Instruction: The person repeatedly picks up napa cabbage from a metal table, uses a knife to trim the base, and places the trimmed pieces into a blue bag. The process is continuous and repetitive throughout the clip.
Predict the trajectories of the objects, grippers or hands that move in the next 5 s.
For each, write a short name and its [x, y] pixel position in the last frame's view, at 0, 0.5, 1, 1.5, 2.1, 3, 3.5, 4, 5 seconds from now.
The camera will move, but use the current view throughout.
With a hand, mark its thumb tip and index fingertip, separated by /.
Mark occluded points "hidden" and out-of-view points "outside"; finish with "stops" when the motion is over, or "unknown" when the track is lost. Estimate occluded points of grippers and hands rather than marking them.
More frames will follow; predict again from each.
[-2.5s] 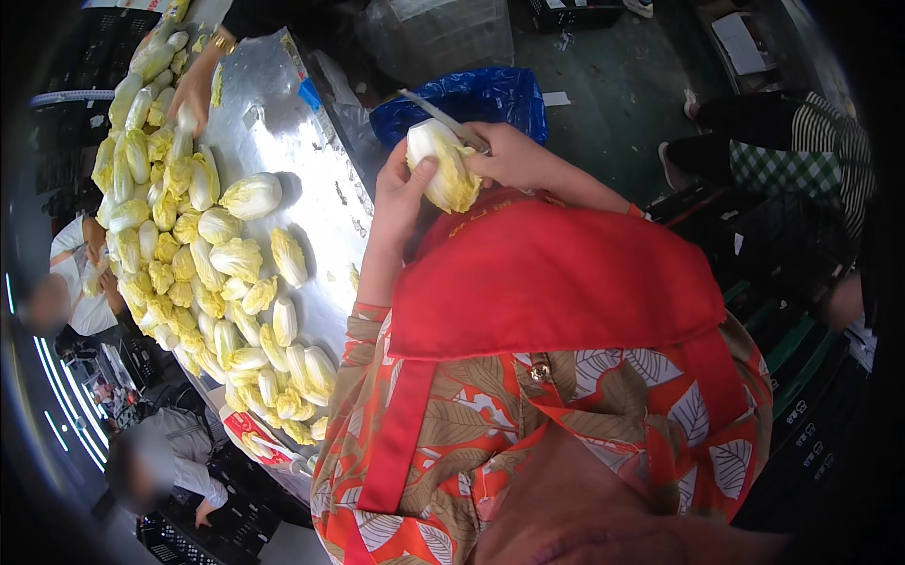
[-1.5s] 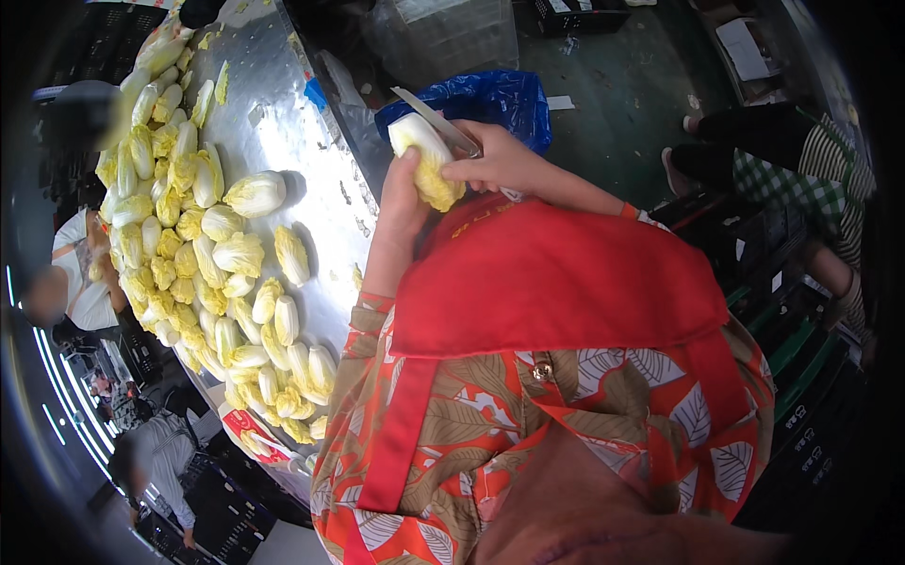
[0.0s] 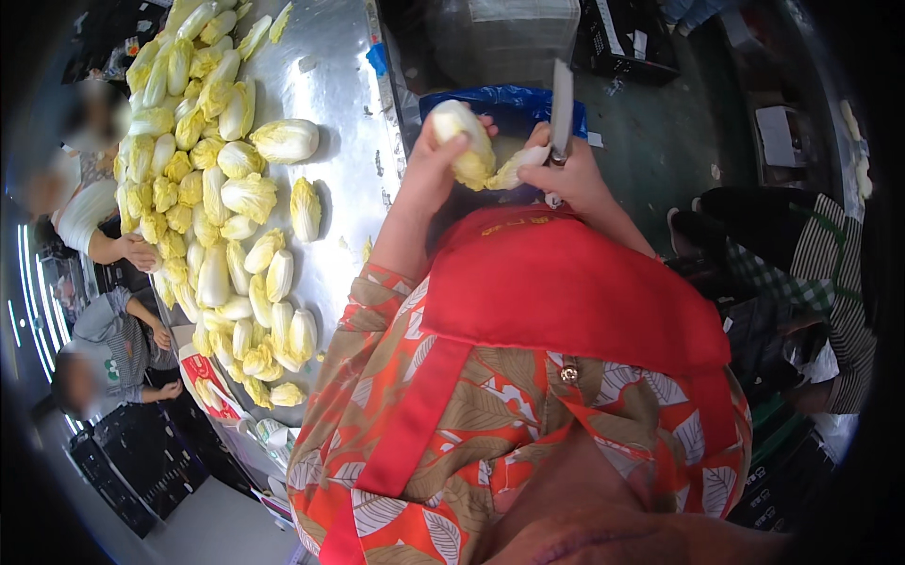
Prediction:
kitchen knife: [561, 113] [570, 121] [567, 129] [552, 147] [517, 121] [509, 178] [508, 200] [506, 205] [495, 170]
small napa cabbage: [464, 144] [371, 151] [209, 329] hidden hidden hidden hidden hidden hidden
medium napa cabbage: [213, 275] [213, 275] [213, 275] [210, 279] [408, 174] [487, 169] [505, 188] [513, 192] [517, 184]
torn cabbage leaf: [518, 167] [492, 163] hidden hidden hidden hidden hidden hidden hidden
left hand: [462, 133]/[466, 107] [371, 133]/[359, 119] [223, 313]/[203, 332] [237, 275]/[210, 281] [408, 183]/[386, 122] [504, 190]/[486, 150] [514, 217]/[506, 178] [517, 224]/[514, 188] [524, 208]/[499, 168]
right hand: [525, 175]/[530, 152] [549, 153]/[551, 136] [554, 159]/[552, 151] [544, 175]/[541, 164] [500, 165]/[483, 136] [524, 185]/[522, 177] [526, 209]/[532, 202] [527, 215]/[530, 202] [538, 197]/[537, 189]

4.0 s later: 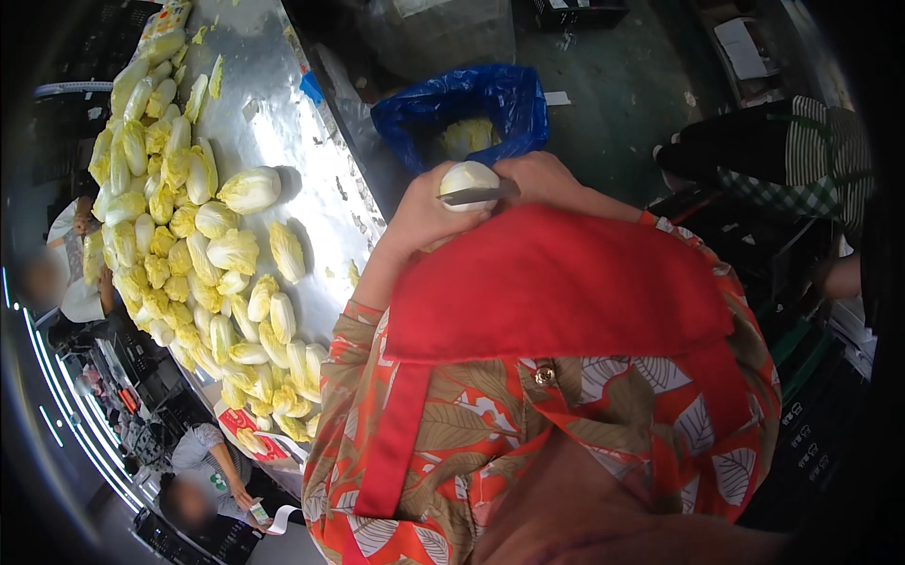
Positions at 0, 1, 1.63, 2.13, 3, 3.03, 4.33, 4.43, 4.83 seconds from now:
kitchen knife: [475, 195] [456, 162] [445, 124] [472, 107] [454, 93] [459, 88] [483, 95] [484, 96] [500, 91]
medium napa cabbage: [468, 188] [471, 177] [477, 150] [457, 142] [431, 142] [434, 138] [481, 119] [469, 124] [469, 125]
left hand: [487, 215]/[476, 177] [492, 195]/[457, 161] [485, 163]/[458, 133] [472, 157]/[447, 118] [395, 121]/[421, 113] [404, 117]/[424, 113] [460, 103]/[479, 101] [455, 105]/[469, 97] [468, 116]/[471, 98]
right hand: [499, 200]/[500, 185] [506, 177]/[504, 170] [492, 150]/[492, 151] [502, 132]/[497, 128] [451, 134]/[442, 122] [455, 136]/[444, 117] [489, 116]/[485, 96] [481, 125]/[483, 99] [481, 135]/[484, 105]

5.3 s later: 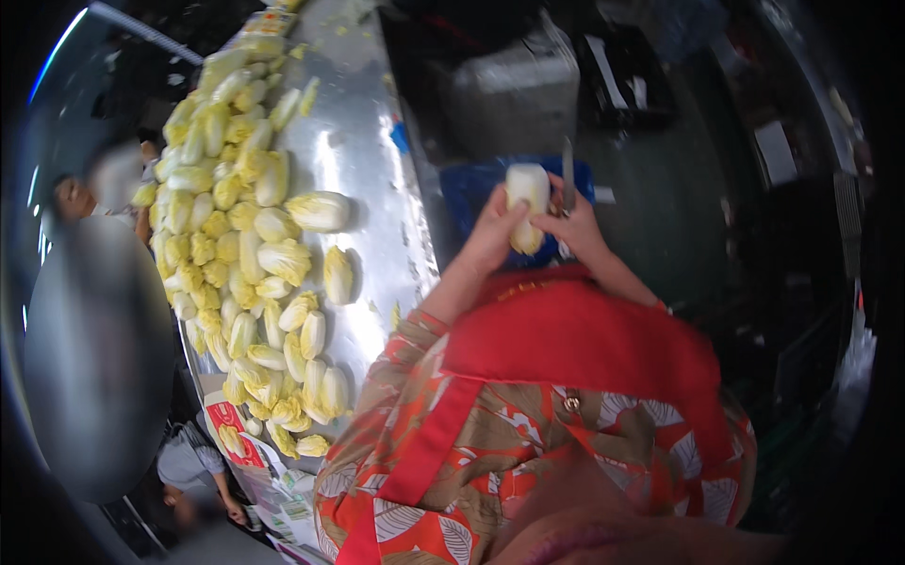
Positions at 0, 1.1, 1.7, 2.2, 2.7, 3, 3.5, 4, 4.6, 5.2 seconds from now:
kitchen knife: [568, 181] [558, 166] [548, 174] [551, 190] [560, 206] [545, 169] [533, 176] [514, 188] [522, 183] [542, 192]
medium napa cabbage: [527, 206] [512, 209] [508, 224] [519, 219] [491, 208] [475, 202] [495, 212] [495, 220] [498, 217] [519, 225]
left hand: [525, 203]/[526, 184] [500, 189]/[509, 173] [480, 190]/[509, 191] [532, 239]/[514, 178] [500, 205]/[466, 167] [471, 192]/[459, 165] [480, 196]/[485, 174] [498, 215]/[476, 176] [480, 189]/[496, 176] [528, 217]/[507, 186]
right hand: [533, 222]/[545, 178] [528, 210]/[527, 182] [527, 230]/[522, 188] [536, 222]/[528, 190] [548, 216]/[543, 185] [535, 208]/[550, 179] [515, 221]/[509, 191] [536, 219]/[530, 187] [509, 235]/[504, 204] [540, 235]/[529, 200]

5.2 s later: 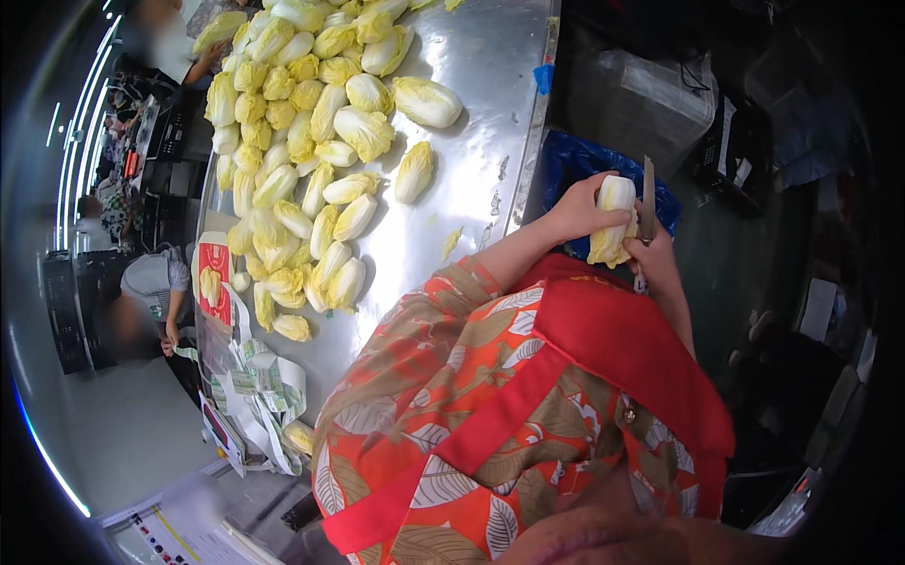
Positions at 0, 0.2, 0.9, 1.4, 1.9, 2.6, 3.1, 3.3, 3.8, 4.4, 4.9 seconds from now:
kitchen knife: [648, 205] [645, 203] [634, 197] [653, 208] [649, 202] [670, 217] [646, 198] [648, 201] [655, 204] [651, 200] [628, 209]
medium napa cabbage: [612, 220] [609, 218] [596, 207] [594, 198] [600, 192] [397, 179] [290, 220] hidden hidden hidden hidden
large napa cabbage: [363, 131] [363, 131] [363, 131] [363, 131] [363, 131] [363, 131] [363, 131] [363, 131] [364, 131] [376, 169] [387, 166]
left hand: [628, 218]/[620, 179] [599, 207]/[607, 170] [594, 167]/[621, 184] [610, 178]/[607, 162] [614, 176]/[611, 154] [414, 169]/[396, 155] [333, 228]/[294, 217] [307, 211]/[272, 203] [398, 110]/[361, 97] [380, 165]/[359, 143] [386, 169]/[382, 150]
right hand: [627, 240]/[630, 203] [628, 231]/[632, 199] [604, 231]/[610, 200] [613, 232]/[619, 205] [609, 234]/[616, 204] [640, 230]/[637, 217] [621, 221]/[617, 207] [622, 224]/[619, 209] [627, 227]/[626, 213] [625, 224]/[622, 210] [615, 234]/[607, 224]

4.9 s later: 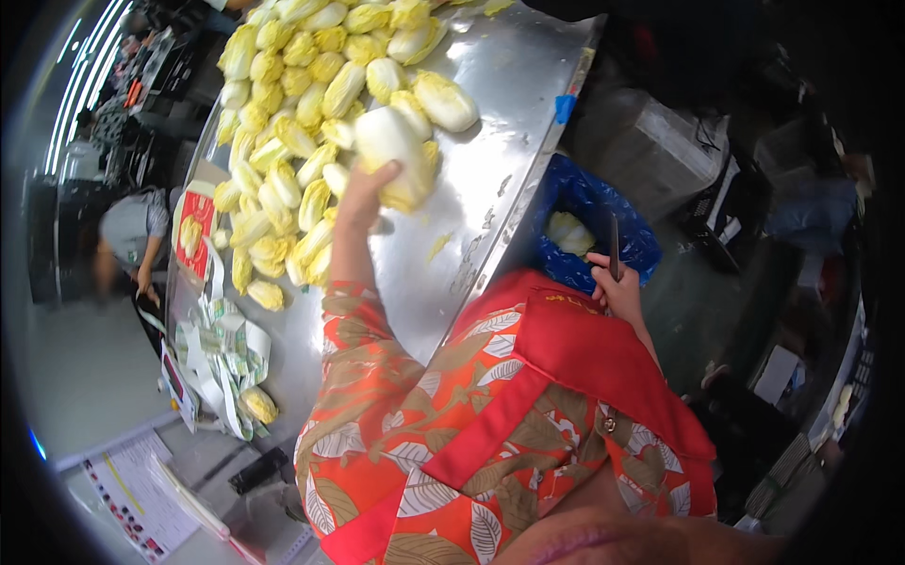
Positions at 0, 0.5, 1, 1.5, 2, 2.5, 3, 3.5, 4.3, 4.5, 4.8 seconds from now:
kitchen knife: [614, 251] [589, 261] [580, 266] [576, 272] [576, 272] [575, 268] [584, 267] [586, 269] [641, 241] [640, 240] [598, 220]
large napa cabbage: [394, 157] [560, 242] [563, 261] [563, 268] [563, 270] [558, 270] [565, 266] [567, 264] [574, 253] [575, 252] [560, 249]
left hand: [397, 163]/[395, 141] [573, 267]/[578, 228] [574, 287]/[583, 253] [570, 294]/[578, 261] [572, 296]/[580, 256] [566, 295]/[571, 256] [569, 291]/[576, 248] [574, 289]/[586, 246] [584, 281]/[592, 239] [590, 266]/[591, 235] [579, 240]/[582, 230]
right hand: [596, 272]/[590, 260] [596, 280]/[593, 264] [591, 284]/[589, 283] [586, 290]/[585, 289] [588, 290]/[587, 286] [587, 291]/[586, 290] [589, 288]/[590, 278] [594, 294]/[591, 289] [620, 255]/[609, 249] [615, 257]/[609, 249] [582, 271]/[592, 258]

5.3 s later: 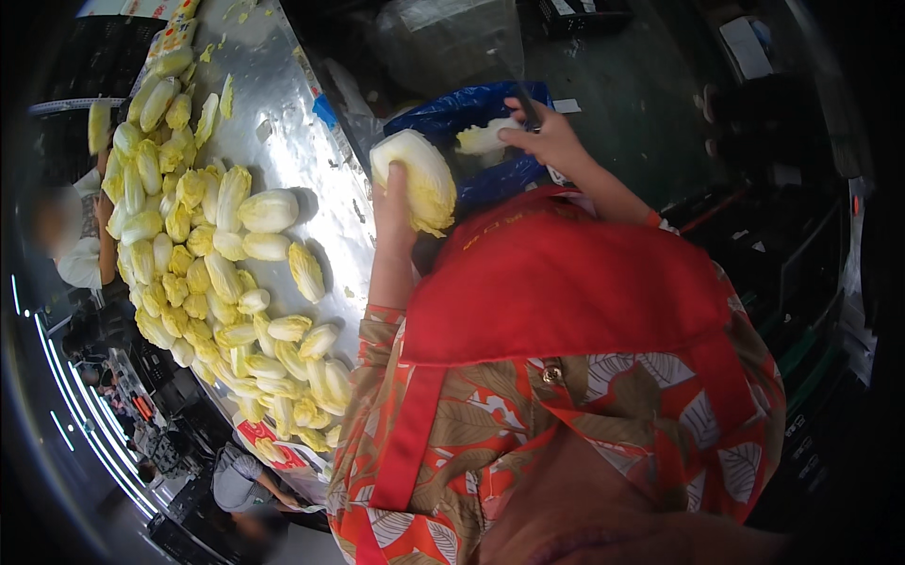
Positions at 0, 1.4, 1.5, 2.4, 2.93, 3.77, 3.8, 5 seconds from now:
kitchen knife: [520, 93] [484, 111] [485, 112] [511, 136] [515, 89] [487, 119] [484, 116] [480, 127]
large napa cabbage: [414, 179] [458, 178] [457, 177] [462, 159] [419, 171] [465, 183] [467, 183] [442, 152]
left hand: [392, 162]/[399, 150] [481, 179]/[428, 130] [481, 182]/[426, 128] [480, 169]/[428, 126] [396, 156]/[382, 128] [479, 184]/[455, 139] [480, 184]/[456, 139] [436, 149]/[425, 129]
right hand: [502, 131]/[511, 105] [483, 173]/[467, 145] [483, 175]/[468, 145] [492, 137]/[487, 123] [501, 120]/[513, 102] [491, 177]/[478, 151] [492, 177]/[478, 150] [480, 196]/[469, 136]

